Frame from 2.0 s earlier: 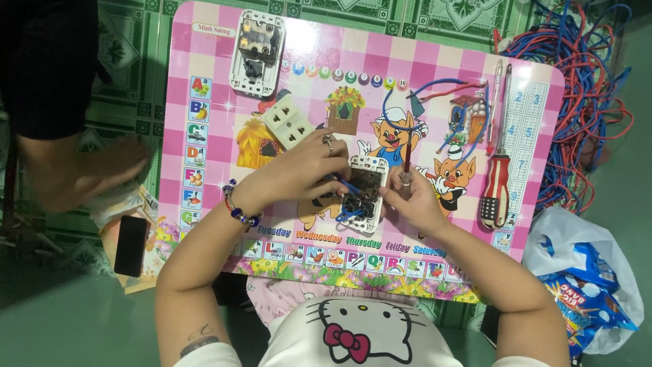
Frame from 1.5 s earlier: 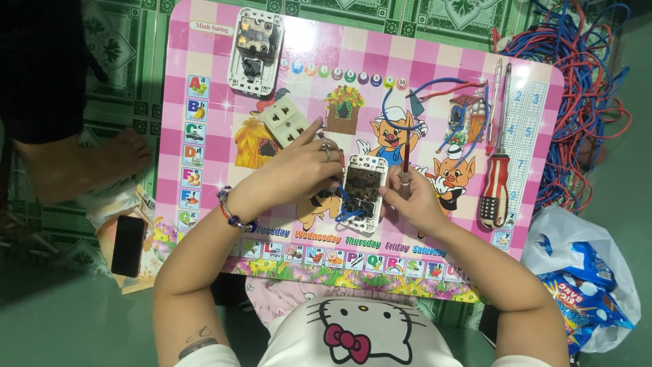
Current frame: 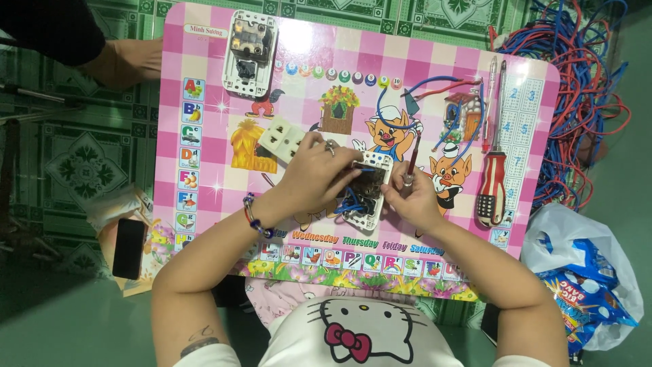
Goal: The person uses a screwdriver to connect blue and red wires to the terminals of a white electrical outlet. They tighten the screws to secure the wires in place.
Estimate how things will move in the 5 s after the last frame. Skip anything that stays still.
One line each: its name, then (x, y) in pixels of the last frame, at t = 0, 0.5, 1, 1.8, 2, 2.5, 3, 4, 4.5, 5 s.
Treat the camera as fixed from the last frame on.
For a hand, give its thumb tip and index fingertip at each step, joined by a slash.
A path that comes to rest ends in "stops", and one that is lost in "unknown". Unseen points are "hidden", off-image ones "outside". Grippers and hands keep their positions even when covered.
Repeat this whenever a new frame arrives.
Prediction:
white electrical outlet with dark terminal block: (366, 192) (366, 191) (366, 190) (373, 194) (379, 197) (382, 198) (381, 199) (380, 200) (370, 194) (369, 199)
cream three-socket power strip: (285, 141) (287, 139) (288, 136) (291, 144) (292, 149) (291, 148) (285, 161) (288, 165) (279, 155) (304, 166)
clear tester screwdriver with red shaft and cap: (411, 169) (408, 169) (410, 172) (422, 177) (425, 187) (423, 186) (422, 187) (419, 189) (405, 181) (415, 163)
left hand: (358, 170)/(359, 161) (353, 192)/(340, 183) (352, 189)/(338, 185) (355, 196)/(342, 190) (362, 194)/(350, 189) (364, 184)/(355, 169) (363, 180)/(361, 180) (365, 197)/(357, 194) (376, 223)/(357, 180) (322, 197)/(325, 144)
right hand: (378, 187)/(398, 192) (380, 183)/(398, 189) (379, 185)/(399, 192) (384, 188)/(406, 196) (382, 198)/(408, 206) (385, 193)/(407, 205) (384, 198)/(409, 206) (384, 193)/(407, 207) (372, 204)/(396, 206) (384, 195)/(410, 181)

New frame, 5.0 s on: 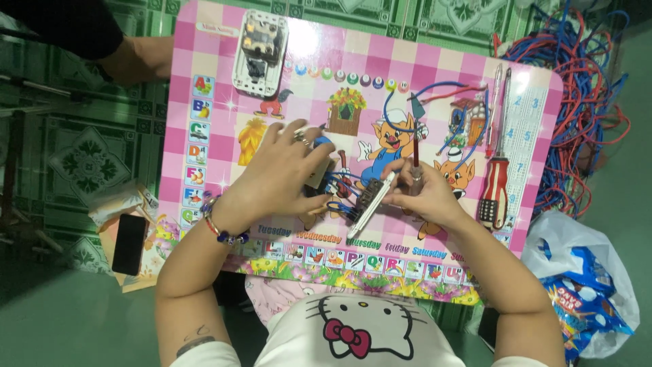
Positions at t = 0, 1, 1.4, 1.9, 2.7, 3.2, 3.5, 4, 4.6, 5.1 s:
white electrical outlet with dark terminal block: (370, 203) (354, 211) (353, 210) (353, 211) (363, 194) (361, 188) (362, 187) (368, 191) (362, 193) (359, 190)
cream three-socket power strip: (309, 168) (335, 121) (333, 121) (334, 121) (339, 112) (340, 107) (338, 107) (345, 110) stops
clear tester screwdriver with red shaft and cap: (416, 169) (398, 185) (396, 185) (399, 184) (409, 176) (398, 178) (385, 171) (387, 180) (389, 192) (389, 192)
left hand: (324, 199)/(330, 147) (336, 168)/(364, 165) (355, 184)/(357, 180) (362, 191)/(356, 187) (342, 207)/(357, 162) (341, 194)/(358, 159) (343, 200)/(360, 158) (354, 202)/(366, 164) (361, 197)/(363, 167) (362, 199)/(361, 170)
right hand: (385, 199)/(411, 187) (374, 219)/(398, 206) (373, 219)/(399, 207) (374, 219)/(400, 208) (392, 185)/(401, 198) (391, 183)/(411, 192) (387, 175)/(403, 169) (375, 178)/(370, 176) (367, 179)/(367, 183) (385, 169)/(374, 164)

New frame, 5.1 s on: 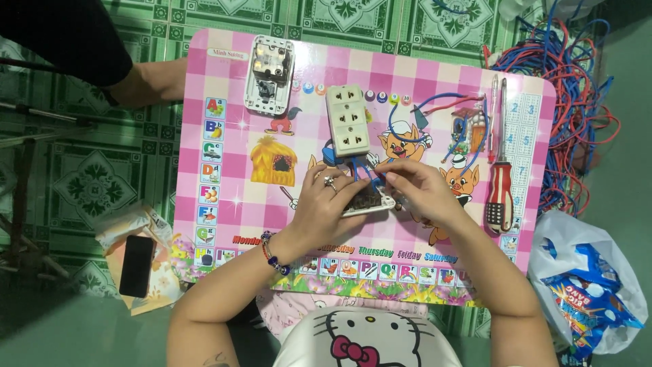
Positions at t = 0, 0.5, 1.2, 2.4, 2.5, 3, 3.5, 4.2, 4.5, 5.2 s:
left hand: (369, 209)/(367, 181) (369, 209)/(366, 183) (367, 213)/(366, 185) (369, 219)/(367, 187) (368, 220)/(366, 187) (367, 216)/(361, 190) stops
right hand: (390, 179)/(379, 175) (375, 188)/(371, 191) (470, 133)/(475, 122) (449, 205)/(444, 186) (442, 210)/(440, 191) (439, 212)/(437, 199) (431, 206)/(427, 192) (365, 206)/(365, 204) stops

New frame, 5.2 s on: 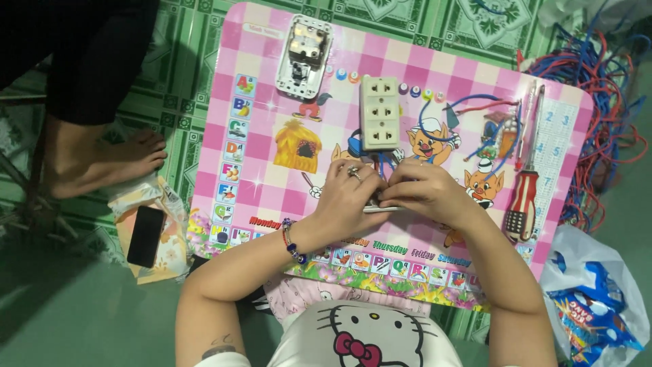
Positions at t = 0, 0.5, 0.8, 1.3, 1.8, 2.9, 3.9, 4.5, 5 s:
clear tester screwdriver with red shaft and cap: hidden hidden hidden hidden hidden hidden (414, 189) (518, 207) (444, 225)
right hand: (383, 200)/(385, 199) (386, 199)/(388, 197) (385, 201)/(385, 198) (382, 200)/(385, 198) (382, 200)/(384, 198) (382, 201)/(384, 198) (432, 205)/(429, 172) (518, 262)/(530, 199) (424, 226)/(425, 219)

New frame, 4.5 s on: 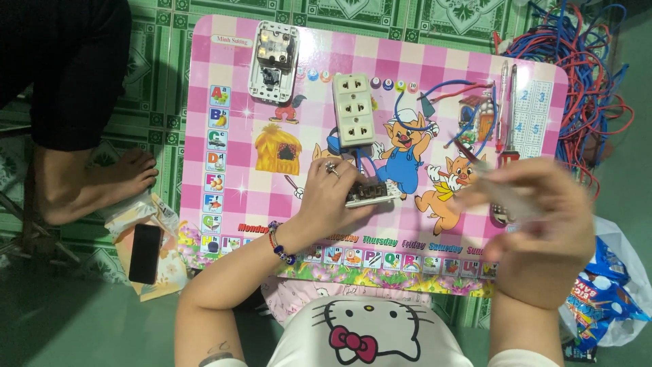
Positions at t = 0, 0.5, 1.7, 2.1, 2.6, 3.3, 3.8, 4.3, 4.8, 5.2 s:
clear tester screwdriver with red shaft and cap: (496, 186) (424, 211) (432, 195) (406, 216) (409, 207) (398, 212) (395, 216) (398, 225) (397, 223) (390, 223)
right hand: (498, 241)/(504, 176) (402, 214)/(401, 207) (398, 203)/(398, 188) (377, 214)/(372, 208) (375, 206)/(377, 199) (382, 213)/(375, 203) (378, 215)/(377, 202) (373, 217)/(374, 210) (373, 215)/(376, 208) (367, 212)/(370, 206)

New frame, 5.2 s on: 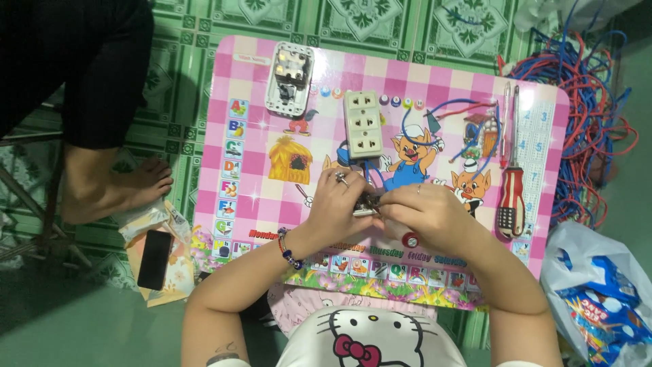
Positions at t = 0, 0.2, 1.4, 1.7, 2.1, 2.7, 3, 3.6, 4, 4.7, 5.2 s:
clear tester screwdriver with red shaft and cap: (399, 230) (400, 225) (415, 214) (409, 218) (404, 228) (401, 219) (459, 216) (423, 236) (413, 236) (409, 227) (413, 231)
left hand: (391, 221)/(374, 191) (385, 217)/(375, 192) (380, 214)/(371, 192) (378, 213)/(372, 193) (380, 213)/(371, 193) (384, 219)/(370, 193) (382, 213)/(371, 194) (377, 215)/(368, 194) (382, 215)/(370, 194) stops
right hand: (378, 220)/(381, 214) (379, 221)/(372, 214) (396, 223)/(396, 215) (387, 221)/(382, 215) (383, 226)/(377, 219) (380, 218)/(381, 209) (429, 210)/(433, 202) (419, 251)/(425, 230) (407, 241)/(406, 236) (399, 226)/(405, 220) (402, 233)/(417, 231)

